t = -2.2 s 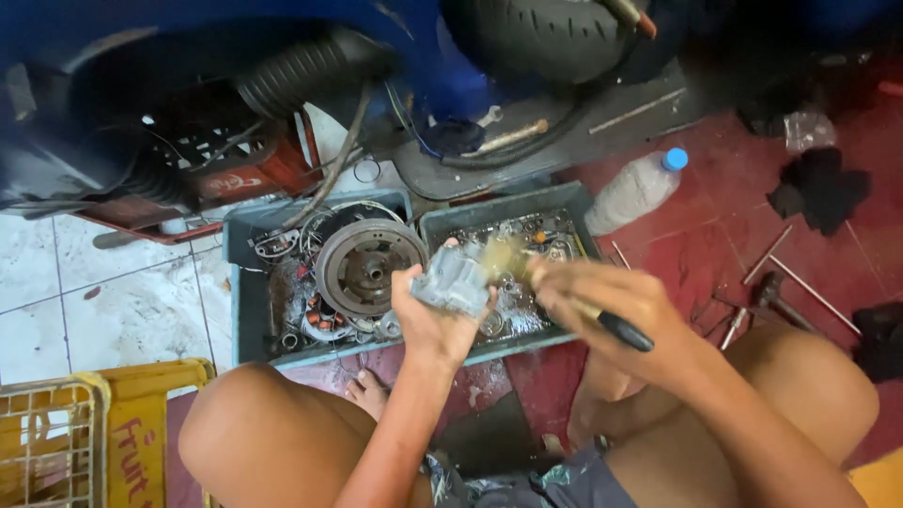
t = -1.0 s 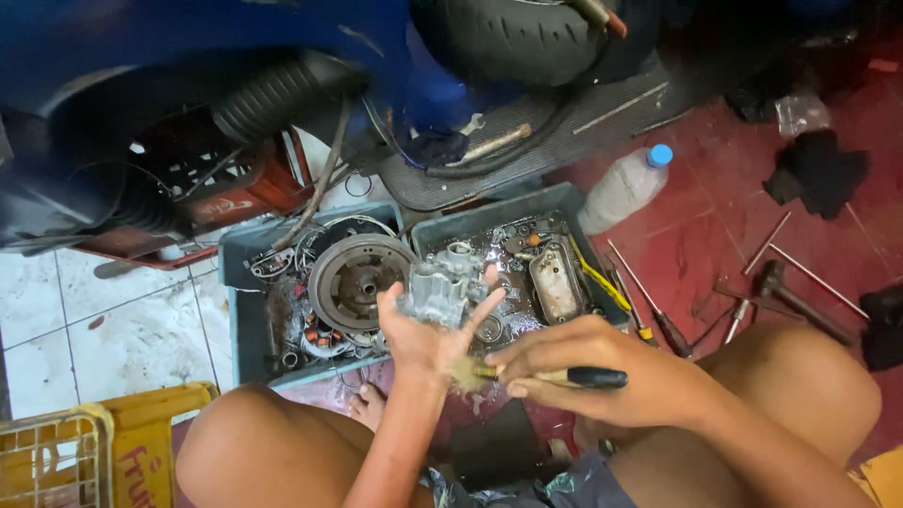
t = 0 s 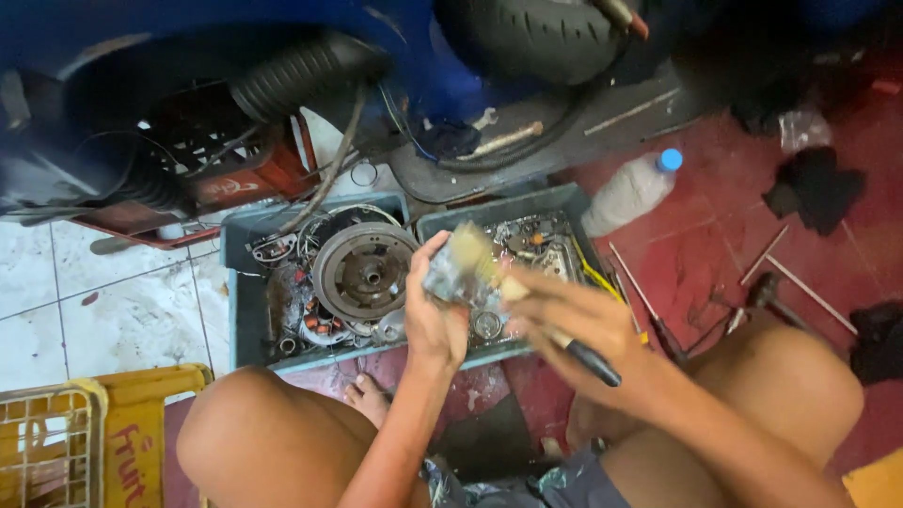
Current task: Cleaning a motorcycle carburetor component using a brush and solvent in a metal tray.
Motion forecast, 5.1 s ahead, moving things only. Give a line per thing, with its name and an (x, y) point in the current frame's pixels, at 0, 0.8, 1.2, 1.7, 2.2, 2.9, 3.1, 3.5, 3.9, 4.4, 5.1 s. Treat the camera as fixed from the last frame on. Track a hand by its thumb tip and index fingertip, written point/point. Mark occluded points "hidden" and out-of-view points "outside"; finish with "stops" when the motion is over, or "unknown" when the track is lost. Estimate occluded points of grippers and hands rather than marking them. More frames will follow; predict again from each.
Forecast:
grey metal carburetor body: (451, 274) (457, 284) (482, 306) (493, 328) (495, 342) (499, 344) (509, 352) (499, 341) (486, 319) (474, 306) (466, 270)
wooden paintbrush with black tip: (536, 309) (555, 318) (561, 316) (573, 318) (586, 343) (582, 328) (612, 318) (613, 297) (609, 290) (602, 293) (600, 295)
left hand: (421, 259)/(446, 239) (413, 276)/(450, 233) (440, 271)/(502, 256) (468, 276)/(528, 298) (457, 316)/(527, 322) (446, 287)/(530, 319) (457, 291)/(542, 322) (476, 292)/(521, 312) (452, 271)/(522, 292) (446, 268)/(474, 272) (436, 245)/(473, 236)
right hand: (518, 326)/(506, 315) (542, 332)/(524, 328) (536, 314)/(538, 328) (560, 328)/(545, 323) (567, 350)/(559, 351) (560, 331)/(552, 333) (581, 315)/(580, 342) (593, 295)/(586, 315) (583, 277)/(575, 291) (570, 290)/(554, 295) (584, 295)/(569, 304)

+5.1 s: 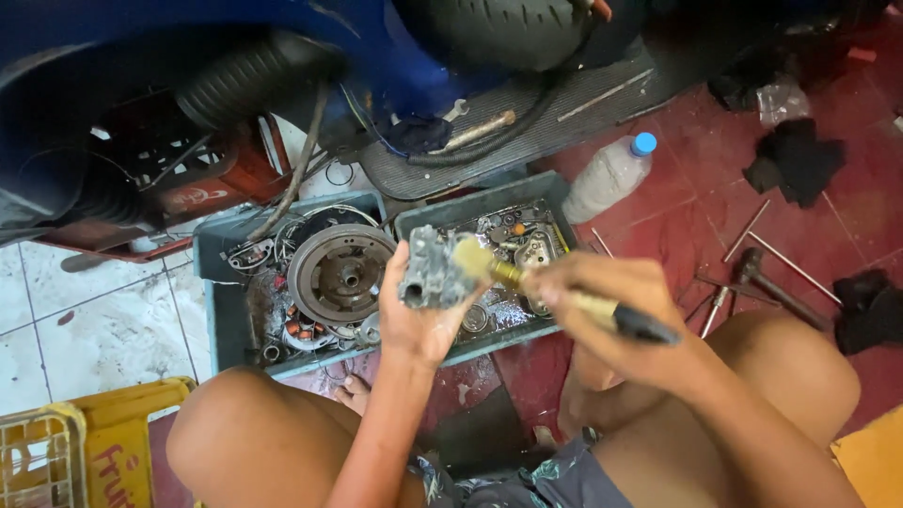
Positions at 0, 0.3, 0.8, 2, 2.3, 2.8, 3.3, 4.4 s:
grey metal carburetor body: (436, 270) (420, 271) (414, 263) (435, 259) (432, 263) (429, 265) (426, 264) (429, 272)
wooden paintbrush with black tip: (562, 294) (523, 333) (521, 314) (531, 315) (513, 326) (508, 323) (509, 326) (496, 323)
left hand: (403, 247)/(442, 234) (392, 271)/(426, 247) (386, 267)/(425, 240) (408, 252)/(432, 254) (403, 254)/(432, 261) (400, 260)/(429, 269) (393, 260)/(435, 272) (404, 258)/(422, 266)
right hand: (544, 295)/(532, 305) (506, 336)/(494, 347) (508, 323)/(492, 326) (523, 323)/(500, 324) (506, 338)/(492, 334) (497, 336)/(491, 338) (500, 336)/(480, 342) (494, 340)/(490, 340)

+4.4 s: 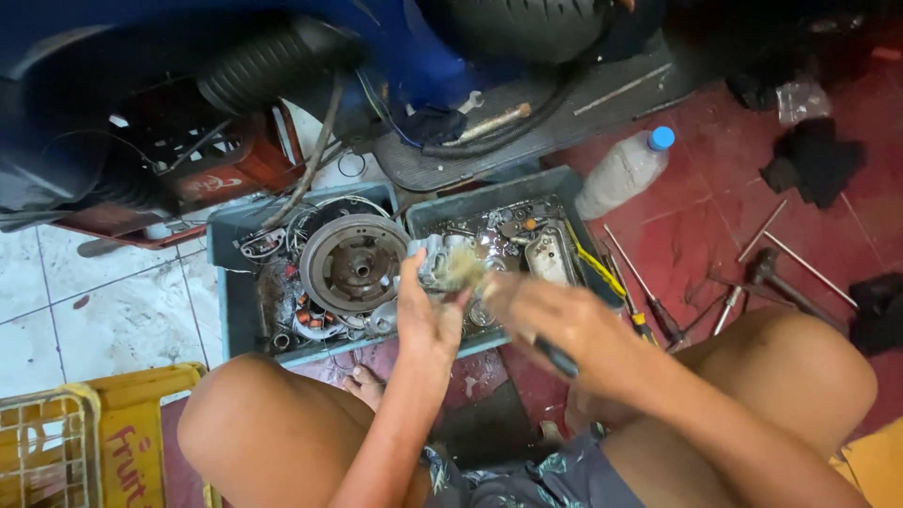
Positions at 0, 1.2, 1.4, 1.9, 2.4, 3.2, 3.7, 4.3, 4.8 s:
wooden paintbrush with black tip: (512, 313) (512, 342) (531, 298) (538, 299) (544, 295) (543, 298) (546, 302) (537, 297) (547, 281)
left hand: (419, 247)/(435, 257) (437, 251)/(450, 260) (439, 252)/(461, 239) (442, 250)/(464, 237) (450, 249)/(465, 235) (448, 254)/(446, 245) (450, 256)/(453, 244) (446, 249)/(437, 245) (443, 257)/(430, 247)
right hand: (509, 330)/(505, 330) (504, 366)/(490, 345) (518, 321)/(533, 321) (541, 324)/(517, 296) (577, 327)/(534, 300) (544, 318)/(534, 306) (568, 313)/(566, 338) (541, 383)/(539, 311) (542, 298)/(551, 303)

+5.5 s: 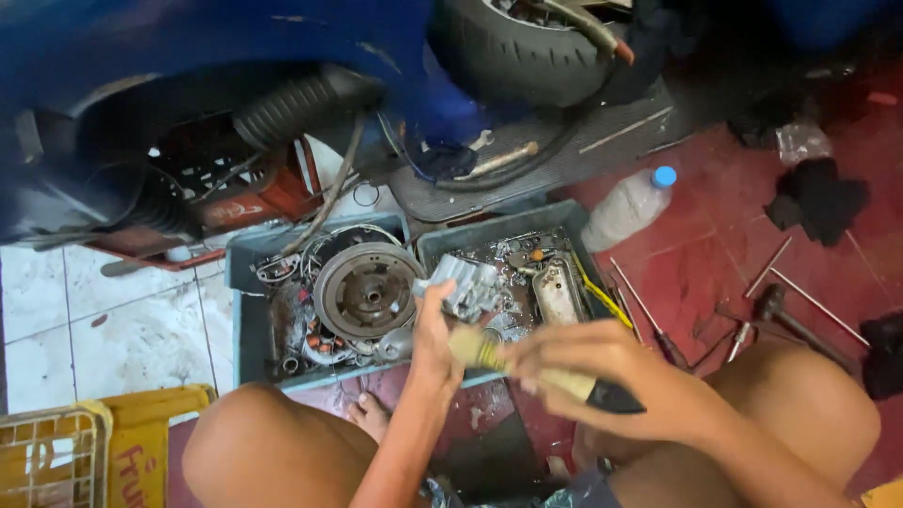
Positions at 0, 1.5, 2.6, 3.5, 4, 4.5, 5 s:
grey metal carburetor body: (461, 286) (457, 289) (470, 307) (479, 311) (476, 312) stops
wooden paintbrush with black tip: (546, 373) (549, 326) (542, 333) (547, 362) (540, 353) (552, 352) (549, 360)
left hand: (453, 283)/(461, 274) (449, 288)/(459, 269) (417, 280)/(455, 280) (435, 293)/(469, 290) (422, 298)/(464, 290) (409, 293)/(455, 283) (423, 293)/(460, 284)
right hand: (538, 397)/(522, 393) (611, 387)/(572, 365) (522, 359)/(510, 324) (524, 365)/(539, 380) (518, 352)/(540, 387) (535, 356)/(522, 352) (528, 369)/(549, 381)

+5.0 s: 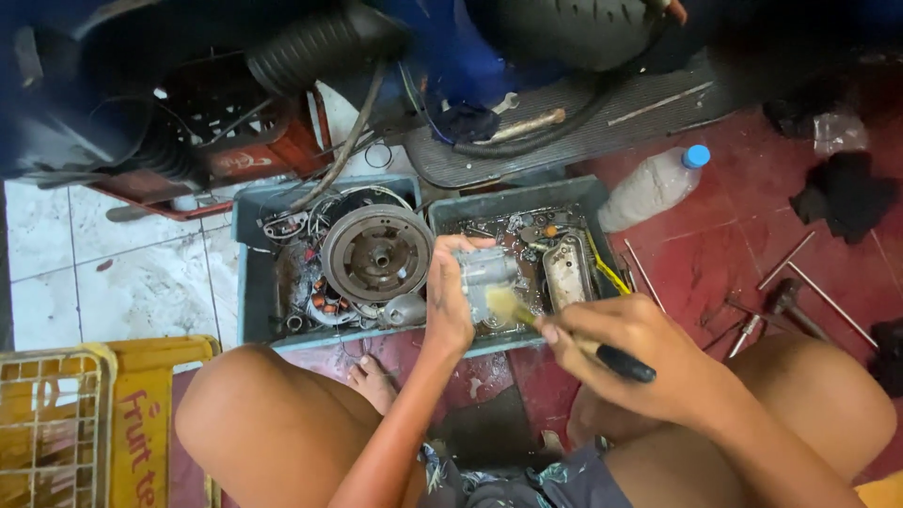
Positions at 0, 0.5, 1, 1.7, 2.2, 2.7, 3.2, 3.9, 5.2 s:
grey metal carburetor body: (485, 281) (486, 282) (489, 297) (495, 296) (485, 293) (486, 309) (479, 349) (475, 355) (485, 278)
wooden paintbrush with black tip: (569, 334) (598, 288) (610, 320) (612, 283) (585, 315) (593, 314) (583, 328) (595, 345) (538, 321)
left hand: (438, 258)/(475, 253) (443, 239)/(475, 251) (460, 254)/(494, 259) (468, 254)/(519, 259) (439, 242)/(507, 275) (461, 251)/(513, 272) (480, 300)/(505, 322) (479, 302)/(508, 330) (449, 244)/(498, 245)
right hand: (546, 342)/(566, 356) (581, 290)/(577, 283) (592, 314)/(578, 328) (595, 304)/(581, 275) (575, 337)/(550, 324) (574, 323)/(557, 313) (566, 338)/(550, 342) (570, 359)/(554, 360) (481, 279)/(489, 285)

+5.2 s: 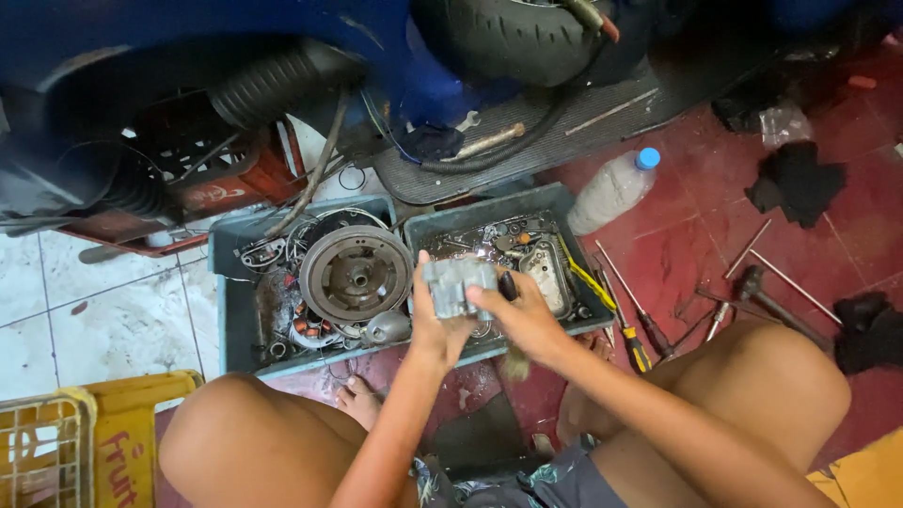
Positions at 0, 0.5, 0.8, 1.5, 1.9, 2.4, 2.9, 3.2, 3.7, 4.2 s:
grey metal carburetor body: (459, 288) (446, 296) (456, 298) (447, 296) (439, 299) (446, 299) (444, 298) (446, 298) (449, 301) (457, 302)
wooden paintbrush with black tip: (511, 326) (578, 277) (539, 260) (504, 319) (515, 288) (518, 295) (511, 300) (527, 279) (523, 293) (520, 306)
left hand: (422, 258)/(472, 256) (401, 268)/(459, 254) (419, 265)/(464, 261) (410, 276)/(451, 266) (410, 285)/(444, 268) (416, 282)/(451, 262) (415, 281)/(449, 261) (420, 282)/(448, 266) (425, 285)/(450, 269) (433, 285)/(453, 269)
right hand: (454, 289)/(462, 294) (567, 262)/(528, 229) (532, 263)/(514, 272) (488, 321)/(488, 323) (503, 283)/(502, 293) (499, 298)/(511, 301) (490, 303)/(490, 306) (508, 281)/(524, 294) (510, 299)/(522, 312) (504, 313)/(506, 315)

